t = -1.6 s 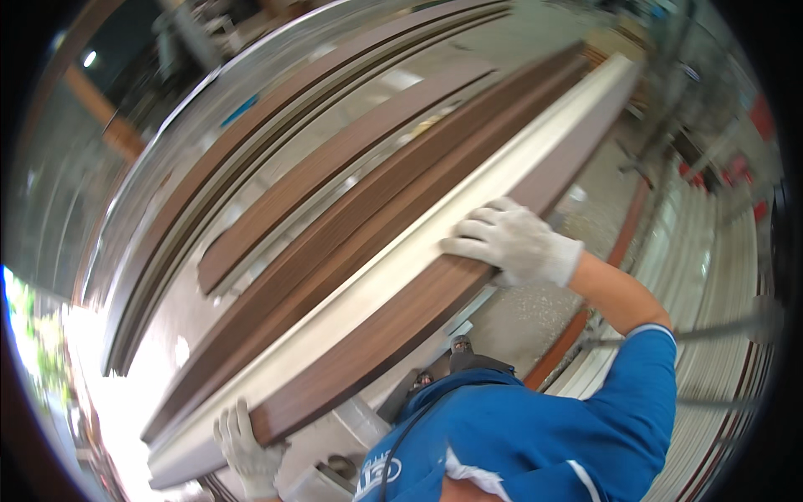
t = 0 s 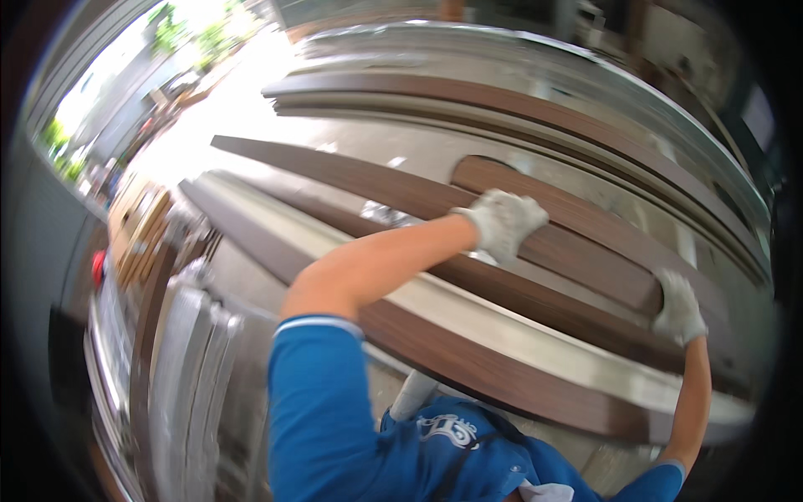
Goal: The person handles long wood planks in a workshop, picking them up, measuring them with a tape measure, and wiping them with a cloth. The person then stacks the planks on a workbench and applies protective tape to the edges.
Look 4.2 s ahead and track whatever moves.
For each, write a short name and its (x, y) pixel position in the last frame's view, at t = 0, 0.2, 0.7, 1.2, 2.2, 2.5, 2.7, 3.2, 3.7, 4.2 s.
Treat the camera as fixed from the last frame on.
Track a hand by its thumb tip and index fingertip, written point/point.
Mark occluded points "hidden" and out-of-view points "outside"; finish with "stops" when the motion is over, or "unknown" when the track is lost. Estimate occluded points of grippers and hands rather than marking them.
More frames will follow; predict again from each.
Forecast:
long brown wood-grain plank: (558, 251) (647, 223) hidden hidden hidden hidden (716, 344) (653, 362) (645, 367) (634, 371)
left hand: (503, 247)/(526, 221) (493, 181)/(502, 132) (178, 46)/(252, 0) unknown
right hand: (650, 315)/(656, 270) (697, 269)/(712, 221) unknown

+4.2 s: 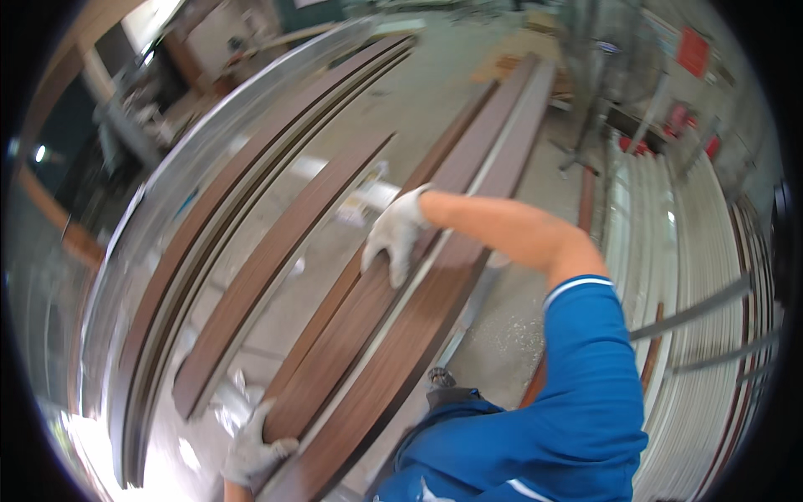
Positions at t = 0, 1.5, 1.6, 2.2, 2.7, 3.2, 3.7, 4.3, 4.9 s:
long brown wood-grain plank: (361, 311) (275, 395) (275, 395) (275, 395) (275, 395) (275, 395) (275, 395) (358, 306) (358, 320)
long brown wood-grain plank: (336, 295) (266, 342) (248, 339) (246, 352) (333, 310) (340, 294) (359, 273) (341, 289) (353, 290)
left hand: (303, 447)/(272, 401) (255, 395)/(244, 367) (245, 401)/(229, 362) (244, 406)/(230, 358) (260, 436)/(255, 393) (267, 396)/(266, 397) (318, 338)/(307, 344) (354, 361)/(293, 319) (329, 336)/(294, 328)
right hand: (399, 289)/(365, 270) (319, 287)/(282, 275) (308, 276)/(269, 260) (341, 255)/(299, 255) (346, 304)/(321, 287) (356, 285)/(354, 273) (395, 222)/(397, 213) (384, 240)/(371, 205) (379, 207)/(387, 179)

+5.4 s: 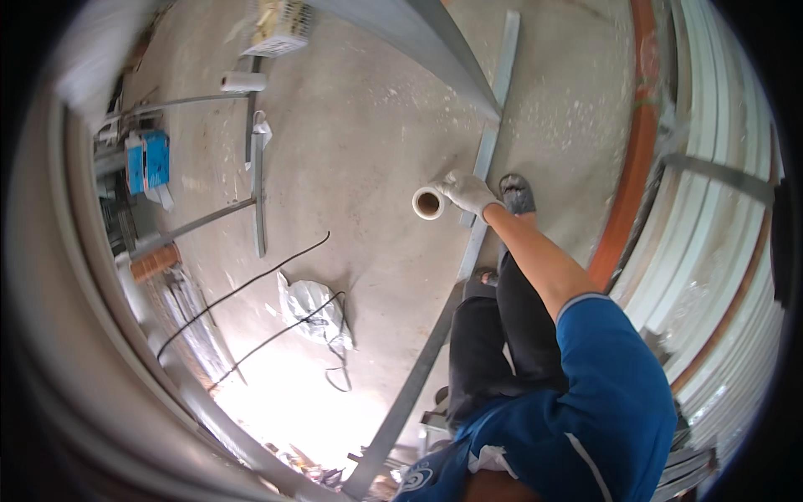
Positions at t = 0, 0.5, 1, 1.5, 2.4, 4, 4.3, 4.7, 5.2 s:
roll of clear stretch film: (429, 202) (434, 202) (416, 294) outside (286, 482) (172, 249) (158, 274) (166, 271) (161, 263)
left hand: (107, 406)/(103, 392) (97, 387)/(93, 371) (121, 442)/(115, 418) (132, 422)/(127, 404) outside/(119, 425) (148, 302)/(162, 280) (138, 308)/(156, 282) (137, 317)/(167, 285) (141, 312)/(162, 281)
right hand: (435, 189)/(447, 182) (438, 200)/(444, 192) (424, 284)/(408, 257) outside (245, 443)/(243, 387) (206, 240)/(220, 258) (169, 258)/(179, 236) (178, 244)/(189, 230) (172, 244)/(186, 220)

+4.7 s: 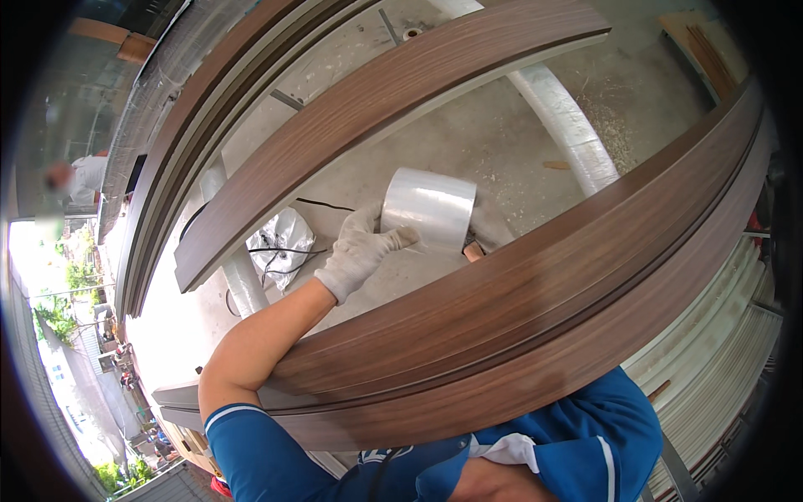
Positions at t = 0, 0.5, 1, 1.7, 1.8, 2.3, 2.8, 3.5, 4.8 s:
roll of clear stretch film: (429, 211) (433, 203) (404, 200) (399, 197) (407, 193) (423, 188) (454, 184) (430, 226) (498, 371)
left hand: (420, 233)/(401, 208) (422, 232)/(408, 206) (400, 228)/(387, 210) (391, 226)/(380, 215) (393, 222)/(381, 208) (386, 196)/(406, 194) (415, 216)/(388, 196) (441, 297)/(433, 295) (446, 331)/(439, 323)
right hand: (444, 202)/(439, 192) (451, 204)/(443, 185) (427, 202)/(434, 177) (418, 229)/(415, 231) (446, 207)/(438, 202) (432, 203)/(449, 175) (476, 188)/(482, 155) (438, 224)/(432, 199) (519, 366)/(513, 363)

